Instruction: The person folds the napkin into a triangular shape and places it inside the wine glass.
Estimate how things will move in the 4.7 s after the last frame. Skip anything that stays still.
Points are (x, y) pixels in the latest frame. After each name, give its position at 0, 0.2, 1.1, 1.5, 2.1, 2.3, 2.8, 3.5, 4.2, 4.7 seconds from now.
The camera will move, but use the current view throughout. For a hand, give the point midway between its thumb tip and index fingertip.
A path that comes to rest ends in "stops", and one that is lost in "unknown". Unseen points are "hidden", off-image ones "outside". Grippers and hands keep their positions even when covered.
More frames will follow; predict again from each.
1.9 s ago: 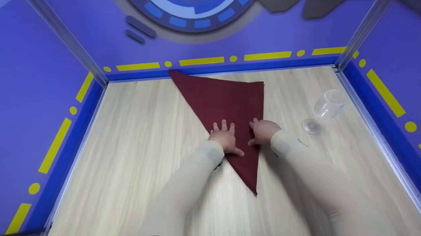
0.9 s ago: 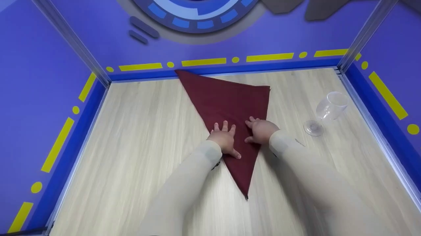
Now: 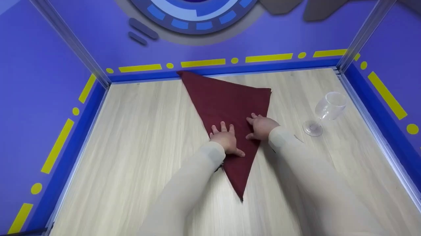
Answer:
dark red cloth napkin: (232, 117) (231, 117) (230, 121) (231, 122) (231, 123) (231, 124) (231, 124) stops
left hand: (240, 141) (240, 142) (238, 146) (237, 137) (235, 138) (234, 139) (233, 140) stops
right hand: (249, 130) (249, 131) (251, 128) (252, 127) (254, 128) (254, 129) (254, 131) (257, 126) stops

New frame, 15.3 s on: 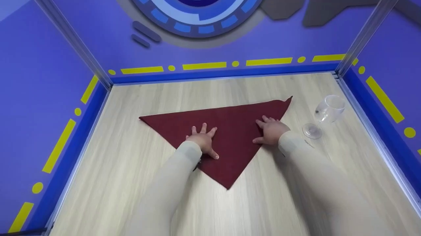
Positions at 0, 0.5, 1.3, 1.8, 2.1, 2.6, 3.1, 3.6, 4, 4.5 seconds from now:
dark red cloth napkin: (222, 132) (220, 134) (220, 135) (220, 134) (223, 133) (226, 132) (228, 130) stops
right hand: (257, 133) (264, 128) (267, 125) (264, 131) (266, 130) (259, 135) (249, 143) (245, 150) (242, 155) (241, 159)

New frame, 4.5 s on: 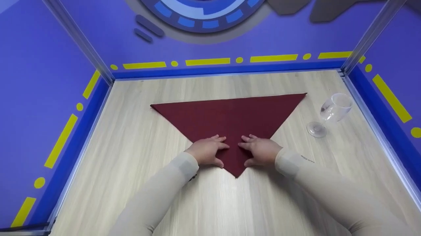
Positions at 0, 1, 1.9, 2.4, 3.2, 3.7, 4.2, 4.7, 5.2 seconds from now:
left hand: (229, 159) (228, 169) (230, 168) (229, 161) (229, 158) (230, 160) (230, 164) (228, 161) (227, 155)
right hand: (244, 157) (247, 169) (249, 163) (244, 164) (247, 158) (247, 158) (246, 164) (247, 158) (247, 155)

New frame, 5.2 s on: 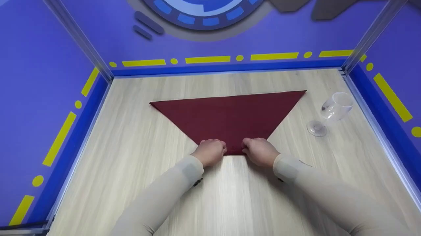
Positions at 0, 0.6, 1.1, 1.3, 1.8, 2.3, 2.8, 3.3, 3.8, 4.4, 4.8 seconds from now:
left hand: (227, 154) (227, 154) (228, 158) (229, 158) (227, 154) (227, 149) (224, 149) (223, 153) (222, 150) (221, 146) (224, 150)

